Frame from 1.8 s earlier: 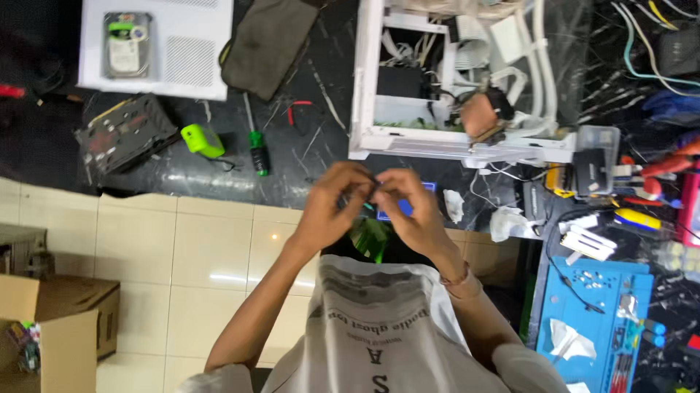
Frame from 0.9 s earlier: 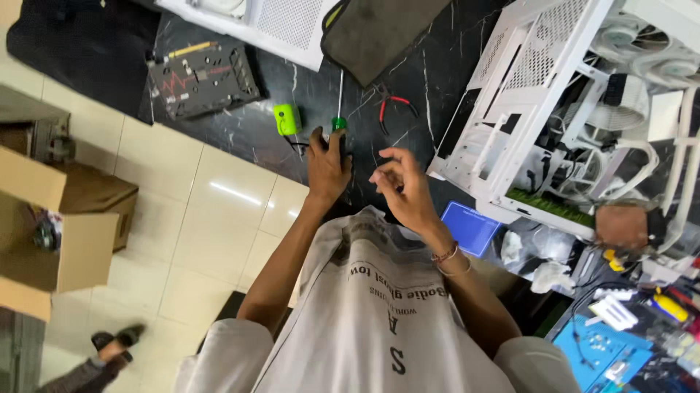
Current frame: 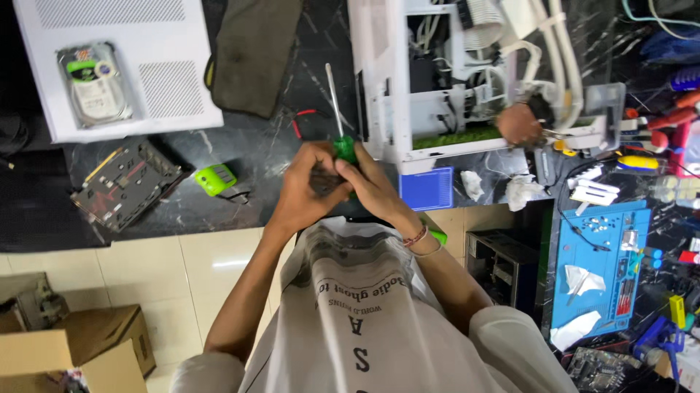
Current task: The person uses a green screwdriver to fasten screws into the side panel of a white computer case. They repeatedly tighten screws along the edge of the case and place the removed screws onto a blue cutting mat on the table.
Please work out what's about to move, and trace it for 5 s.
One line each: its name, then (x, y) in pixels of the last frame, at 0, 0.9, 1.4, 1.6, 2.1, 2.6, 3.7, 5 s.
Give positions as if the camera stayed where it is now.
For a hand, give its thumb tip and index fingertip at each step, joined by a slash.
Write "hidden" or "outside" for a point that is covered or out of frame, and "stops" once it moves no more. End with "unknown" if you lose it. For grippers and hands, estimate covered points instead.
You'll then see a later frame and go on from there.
green-handled screwdriver: (343, 144) outside outside outside outside (521, 56) (418, 29) (459, 124)
left hand: (354, 184)/(332, 167) (564, 3)/outside outside outside outside (494, 62)/(503, 85) (403, 39)/(426, 3) (455, 136)/(464, 130)
right hand: (336, 162)/(334, 141) outside/(637, 3) (526, 24)/(531, 9) outside/(525, 2) outside (619, 132)/(587, 159) (467, 144)/(488, 127) (559, 122)/(569, 100)

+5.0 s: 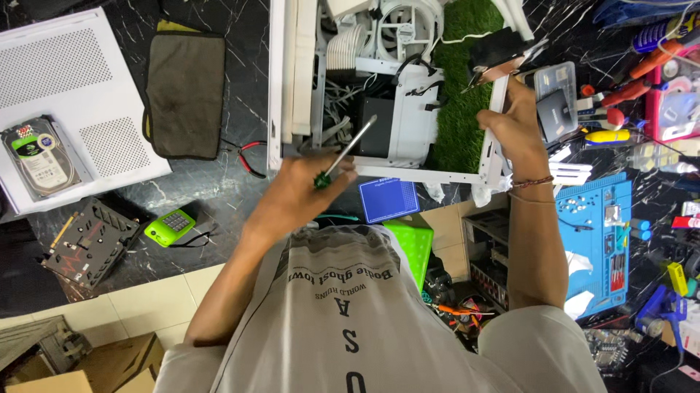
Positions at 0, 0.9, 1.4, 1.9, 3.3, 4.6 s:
green-handled screwdriver: (325, 178) (346, 143) (280, 167) (257, 180) (225, 200) (228, 185)
white computer case: (394, 82) (410, 62) (397, 66) (387, 88) (357, 115) (361, 117)
left hand: (352, 173)/(361, 166) (357, 156)/(363, 123) (300, 172)/(294, 129) (275, 186)/(277, 150) (240, 213)/(221, 195) (239, 199)/(224, 179)
right hand: (479, 128)/(483, 105) (499, 105)/(523, 78) (320, 194)/(324, 169) (321, 191)/(320, 188) (286, 151)/(315, 111) (281, 150)/(302, 115)

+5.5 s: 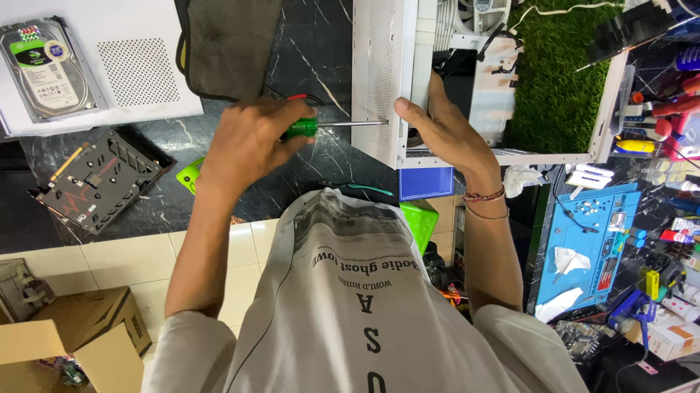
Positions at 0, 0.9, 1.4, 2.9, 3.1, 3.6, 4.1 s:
left hand: (309, 140)/(306, 112) (308, 148)/(301, 133) (302, 109)/(293, 113) (291, 131)/(279, 107) stops

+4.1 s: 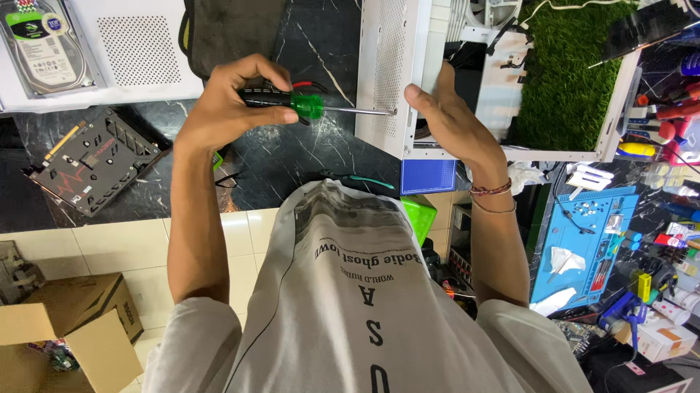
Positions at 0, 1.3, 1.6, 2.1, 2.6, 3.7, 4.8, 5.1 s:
left hand: (297, 118)/(284, 93) (296, 116)/(282, 93) (297, 120)/(282, 95) (292, 93)/(273, 85) (264, 73)/(262, 73) (259, 80)/(246, 75) (252, 120)/(237, 61) (260, 93)/(251, 65)
right hand: (414, 88)/(420, 63) (411, 88)/(420, 62) (412, 88)/(420, 59) (406, 85)/(421, 52) (406, 84)/(422, 50) (404, 85)/(419, 58) (292, 122)/(285, 96) (293, 138)/(271, 75)

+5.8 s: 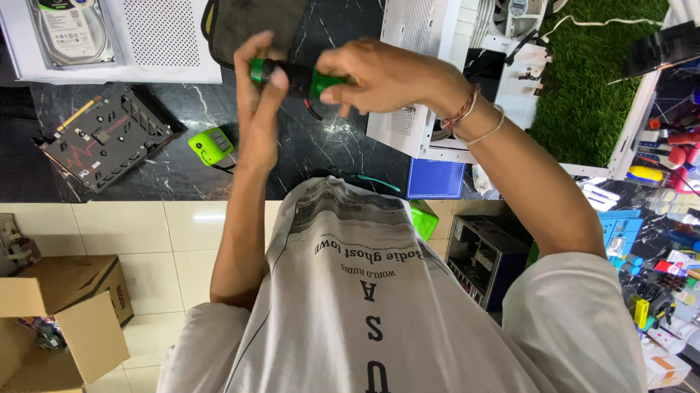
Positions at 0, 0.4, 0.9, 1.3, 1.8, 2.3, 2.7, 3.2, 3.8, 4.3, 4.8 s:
green-handled screwdriver: (327, 86) (329, 99) (322, 91) (289, 92) (262, 84) (312, 85) (323, 90) (325, 93) (324, 93) (323, 96) (325, 99)
left hand: (282, 75)/(270, 37) (283, 75)/(281, 54) (273, 59)/(264, 49) (241, 62)/(237, 59) (195, 53)/(203, 54) (282, 64)/(269, 61) (295, 66)/(284, 66) (296, 70)/(284, 68) (295, 74)/(282, 71) (293, 80)/(280, 77) (295, 92)/(279, 82)
right hand: (322, 96)/(348, 93) (414, 106)/(407, 96) (418, 107)/(407, 115) (380, 88)/(378, 92) (369, 37)/(356, 52) (359, 105)/(375, 95) (373, 114)/(376, 85) (375, 118)/(379, 89) (376, 115)/(380, 89) (373, 117)/(378, 92) (373, 118)/(377, 94)

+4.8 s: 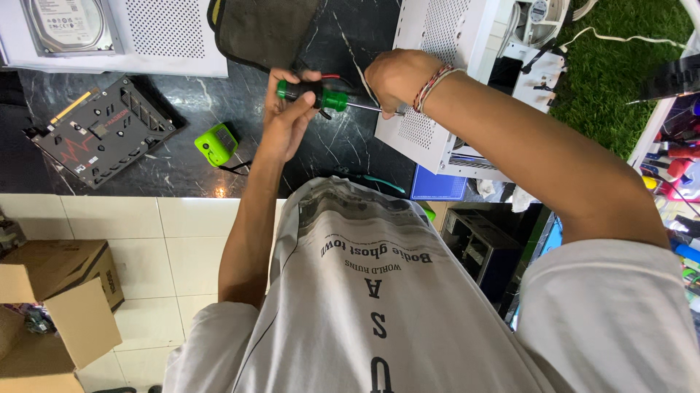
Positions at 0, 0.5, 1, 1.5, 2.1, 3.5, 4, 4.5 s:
left hand: (311, 95)/(295, 85) (315, 88)/(301, 87) (301, 92)/(295, 79) (302, 69)/(282, 123) (294, 56)/(291, 108) (310, 74)/(302, 64) (309, 89)/(305, 107) (302, 84)/(304, 47)
right hand: (384, 121)/(389, 95) (382, 121)/(387, 96) (385, 124)/(390, 100) (383, 119)/(386, 108) (375, 120)/(386, 102) (377, 107)/(382, 105) (396, 114)/(394, 101) (407, 113)/(400, 101)

